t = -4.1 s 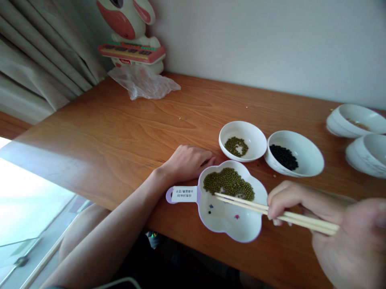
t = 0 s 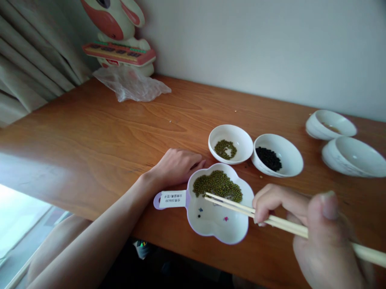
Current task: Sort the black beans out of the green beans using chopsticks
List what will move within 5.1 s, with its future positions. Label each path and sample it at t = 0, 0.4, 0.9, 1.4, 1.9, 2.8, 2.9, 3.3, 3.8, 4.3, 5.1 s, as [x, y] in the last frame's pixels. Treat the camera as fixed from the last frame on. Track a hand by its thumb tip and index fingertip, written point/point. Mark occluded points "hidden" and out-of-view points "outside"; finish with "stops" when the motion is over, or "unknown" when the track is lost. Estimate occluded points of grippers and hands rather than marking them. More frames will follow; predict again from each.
pair of wooden chopsticks: [282, 224] [300, 214] [322, 202] [291, 227] [286, 222] [283, 222] [282, 222] [282, 222] [280, 225] [280, 224] [275, 228]

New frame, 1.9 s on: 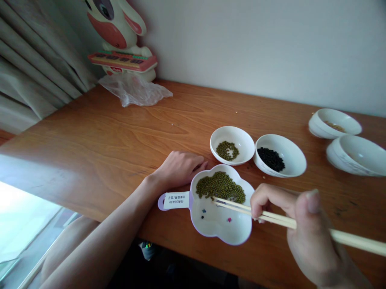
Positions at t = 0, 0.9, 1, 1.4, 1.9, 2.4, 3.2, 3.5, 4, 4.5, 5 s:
pair of wooden chopsticks: [287, 222] [284, 222] [283, 222] [282, 222] [280, 225] [281, 224] [276, 228] stops
right hand: [304, 198]/[260, 226] [314, 205]/[259, 225] [317, 203]/[258, 224] [333, 206]/[263, 229] [322, 212]/[253, 227] [288, 195]/[253, 228] [305, 206]/[248, 230] [290, 201]/[246, 231] [299, 208]/[248, 233] [294, 210]/[247, 233] [285, 204]/[245, 231]

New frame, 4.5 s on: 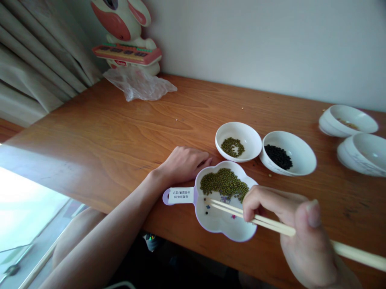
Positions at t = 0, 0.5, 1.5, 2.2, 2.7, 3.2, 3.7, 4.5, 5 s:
pair of wooden chopsticks: [285, 229] [285, 228] [285, 228] [285, 229] [285, 229] [286, 226] [298, 221] [301, 221] [297, 219]
right hand: [309, 209]/[254, 230] [298, 203]/[252, 228] [291, 197]/[253, 229] [346, 214]/[268, 237] [317, 210]/[261, 234] [354, 219]/[271, 234] [380, 209]/[296, 233] outside/[298, 229] [340, 199]/[273, 222]

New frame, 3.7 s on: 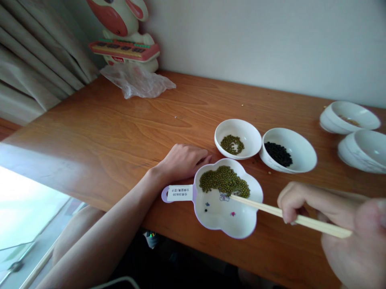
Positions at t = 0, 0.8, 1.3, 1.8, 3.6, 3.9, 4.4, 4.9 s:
pair of wooden chopsticks: [298, 218] [301, 218] [297, 216] [306, 206] stops
right hand: [383, 206]/[295, 230] outside/[298, 226] [341, 196]/[272, 219] outside/[300, 214] outside/[304, 215] outside/[286, 211] outside/[286, 210] outside/[288, 212]

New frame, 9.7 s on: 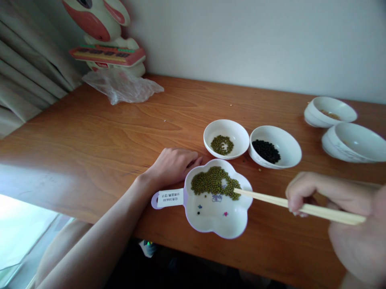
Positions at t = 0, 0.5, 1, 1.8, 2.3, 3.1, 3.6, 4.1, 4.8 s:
pair of wooden chopsticks: [303, 207] [291, 207] [284, 214] [284, 212] [290, 206] [293, 213] [296, 218] [289, 217] [286, 218]
right hand: [377, 178]/[299, 215] [348, 183]/[275, 213] [315, 193]/[263, 219] [298, 190]/[263, 219] [320, 183]/[273, 211] [337, 190]/[288, 218] [329, 194]/[297, 225] [321, 195]/[275, 221] [330, 196]/[271, 225]

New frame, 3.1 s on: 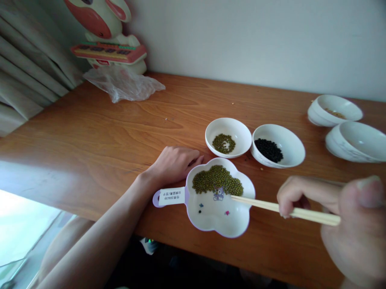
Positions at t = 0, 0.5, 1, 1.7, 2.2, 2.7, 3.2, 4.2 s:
pair of wooden chopsticks: [298, 213] [301, 217] [294, 217] [291, 217] [291, 213] [288, 214] [287, 213] [285, 212]
right hand: [345, 190]/[292, 218] [337, 194]/[302, 224] [328, 195]/[279, 221] [339, 196]/[275, 224] [368, 198]/[274, 220] [348, 195]/[267, 218] [333, 191]/[263, 217] [324, 185]/[261, 215]

